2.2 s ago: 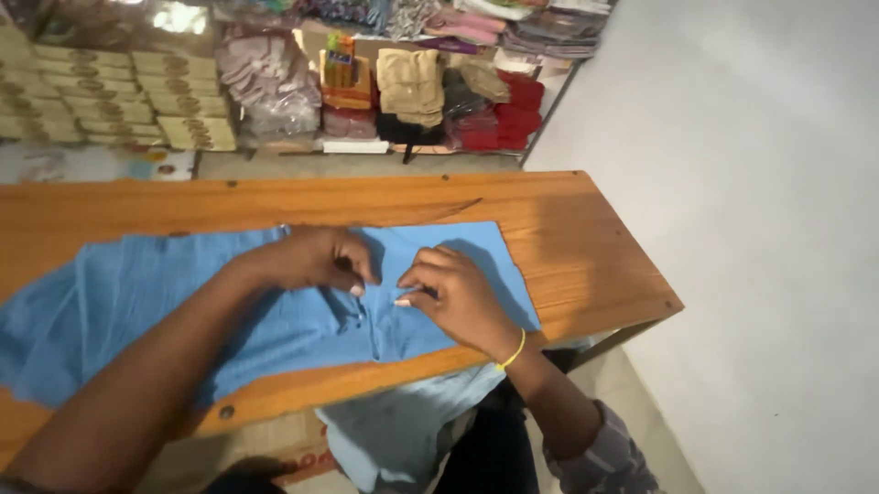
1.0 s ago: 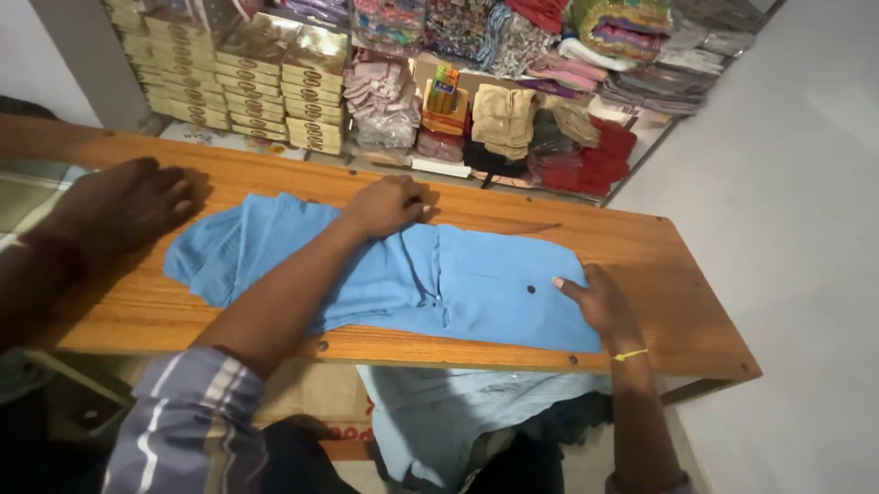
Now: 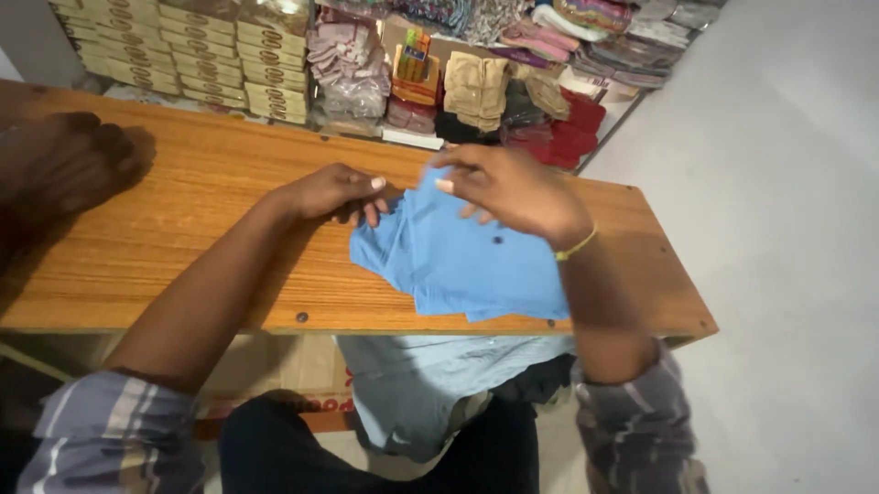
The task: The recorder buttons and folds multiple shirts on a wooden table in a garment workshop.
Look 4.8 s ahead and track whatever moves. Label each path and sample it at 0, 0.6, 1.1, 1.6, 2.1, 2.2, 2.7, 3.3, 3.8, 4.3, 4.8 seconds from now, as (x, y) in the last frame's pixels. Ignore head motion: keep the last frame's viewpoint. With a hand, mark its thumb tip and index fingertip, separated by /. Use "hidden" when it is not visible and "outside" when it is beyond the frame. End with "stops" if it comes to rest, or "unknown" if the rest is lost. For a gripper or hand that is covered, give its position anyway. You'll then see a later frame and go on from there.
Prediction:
bright blue shirt with black buttons: (467, 254) (454, 244) (454, 244) (445, 245) (448, 255) (444, 260) (471, 166) (447, 244) (447, 240) (437, 236) (447, 240)
left hand: (381, 184)/(381, 210) (392, 226)/(373, 223) (424, 255)/(441, 208) (419, 247)/(426, 194) (410, 224)/(412, 188) (409, 231)/(416, 191) (384, 168)/(379, 151) (395, 181)/(395, 170) (409, 200)/(409, 197) (416, 151)/(416, 147) (418, 151)/(415, 145)
right hand: (443, 182)/(438, 168) (498, 311)/(507, 255) (429, 343)/(427, 280) (502, 224)/(516, 198) (533, 216)/(528, 232) (511, 234)/(521, 238) (522, 147)/(539, 103) (507, 255)/(510, 231) (471, 169)/(462, 160) (451, 175)/(432, 156) (454, 186)/(437, 156)

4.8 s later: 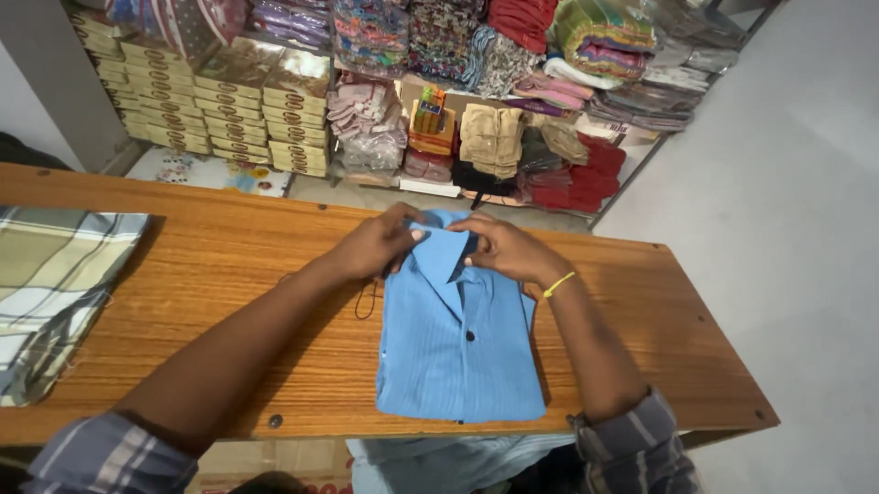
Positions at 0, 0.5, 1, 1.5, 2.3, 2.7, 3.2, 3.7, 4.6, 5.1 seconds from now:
left hand: (424, 231)/(422, 222) (417, 222)/(431, 219) (413, 254)/(418, 236) (415, 261)/(425, 234) (412, 243)/(414, 220) (407, 235)/(408, 218) (413, 233)/(410, 246) (409, 226)/(410, 245) (400, 233)/(387, 231) (403, 245)/(426, 249)
right hand: (465, 266)/(446, 233) (445, 243)/(436, 217) (454, 257)/(448, 240) (463, 280)/(455, 264) (490, 228)/(507, 236) (527, 225)/(522, 223) (496, 227)/(496, 226) (495, 222)/(487, 229) (528, 240)/(530, 250) (532, 279)/(517, 270)

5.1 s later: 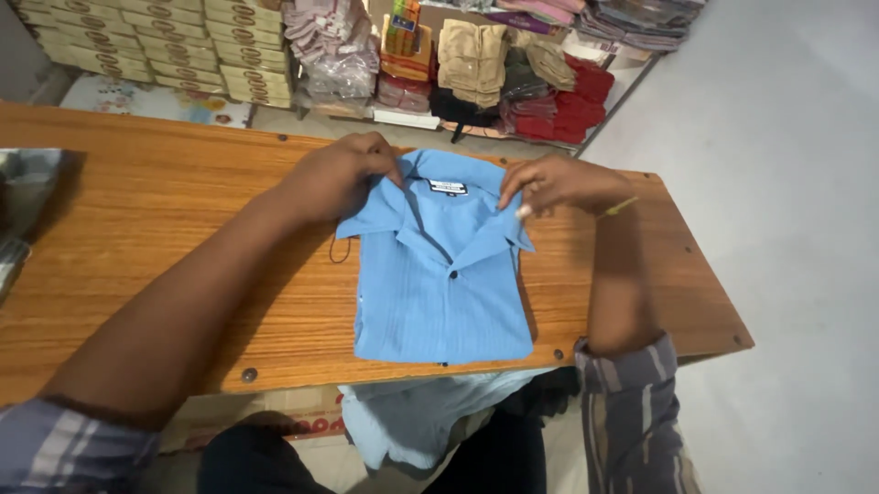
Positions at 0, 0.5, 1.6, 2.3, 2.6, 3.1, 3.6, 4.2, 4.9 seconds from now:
bright blue shirt with black buttons: (442, 263) (450, 263) (448, 250) (419, 326) (396, 423) (335, 471) outside (205, 407) (221, 399)
pale blue patterned knit shirt: (426, 412) (426, 412) (426, 412) (426, 412) (426, 412) (426, 412) (426, 412) (426, 412) (470, 384)
left hand: (379, 182)/(404, 185) (387, 171)/(402, 168) (412, 220)/(427, 182) (375, 468)/(366, 402) (350, 464)/(328, 414) outside unknown
right hand: (518, 215)/(502, 206) (515, 165)/(520, 161) (421, 232)/(433, 175) (397, 301)/(436, 240) (399, 405)/(426, 340) (392, 474)/(400, 427) (300, 457)/(288, 454) (492, 481)/(485, 464) (433, 409)/(441, 367)

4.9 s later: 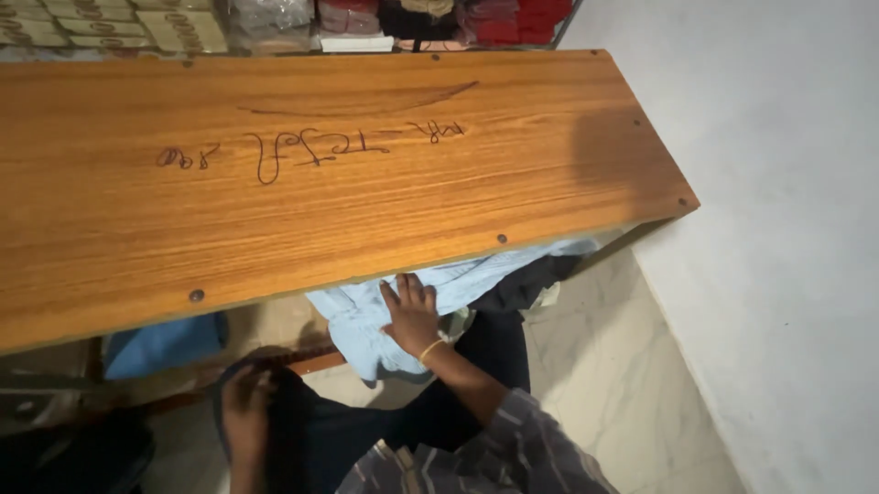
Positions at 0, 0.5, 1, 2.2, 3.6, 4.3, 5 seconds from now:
pale blue patterned knit shirt: (419, 302) (428, 294) (420, 312) hidden (398, 155) (377, 165) (371, 196)
left hand: (261, 379)/(251, 369) (333, 290)/(325, 301) (345, 312)/(331, 288) unknown
right hand: (381, 328)/(384, 287) (397, 338)/(396, 334) (514, 274)/(543, 239) unknown

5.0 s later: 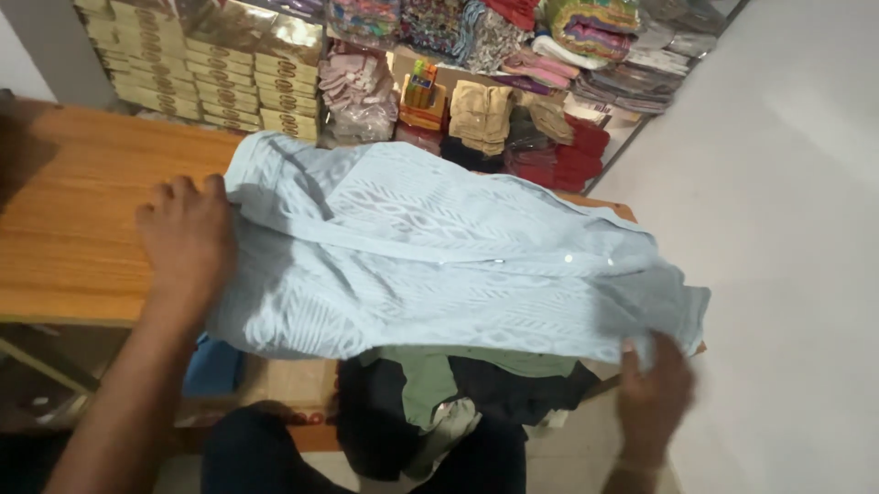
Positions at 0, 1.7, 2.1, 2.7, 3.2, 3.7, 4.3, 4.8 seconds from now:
pale blue patterned knit shirt: (439, 261) (421, 274) (430, 280) (414, 285) (405, 284) (388, 288) (387, 284) (410, 274)
right hand: (623, 343)/(640, 329) (655, 307)/(655, 293) (619, 299)/(623, 270) (599, 202)/(598, 194) (561, 202)/(568, 192) (631, 262)/(620, 256) (637, 207)/(638, 206) (748, 247)/(732, 238)

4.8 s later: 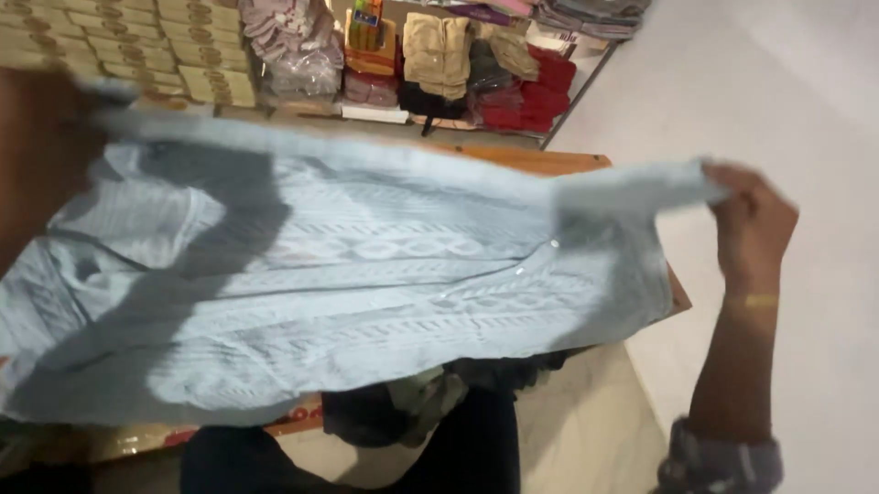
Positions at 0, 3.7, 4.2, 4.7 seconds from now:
pale blue patterned knit shirt: (357, 261) (341, 248) (354, 249) (339, 231)
right hand: (726, 188)/(709, 178) (596, 133)/(585, 141) (650, 166)/(654, 162) (490, 249)/(481, 225)

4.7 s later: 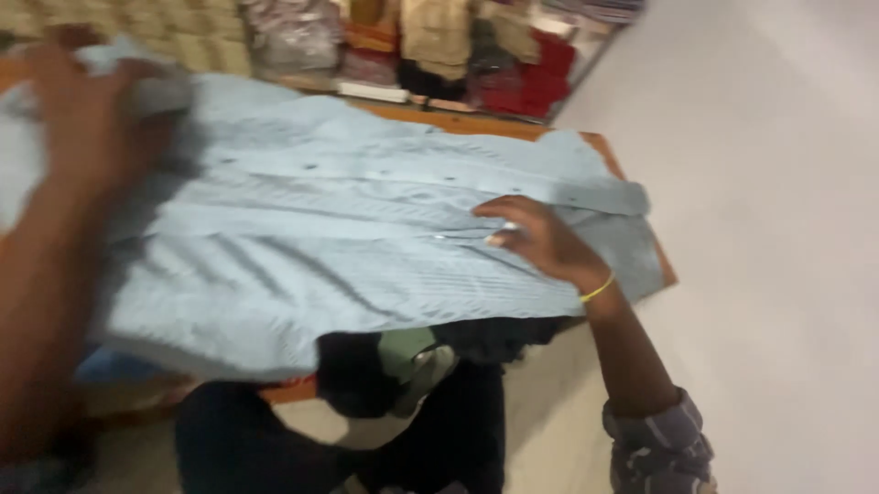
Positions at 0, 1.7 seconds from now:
pale blue patterned knit shirt: (343, 220) (366, 228)
right hand: (492, 245)/(484, 221) (641, 324)/(634, 307)

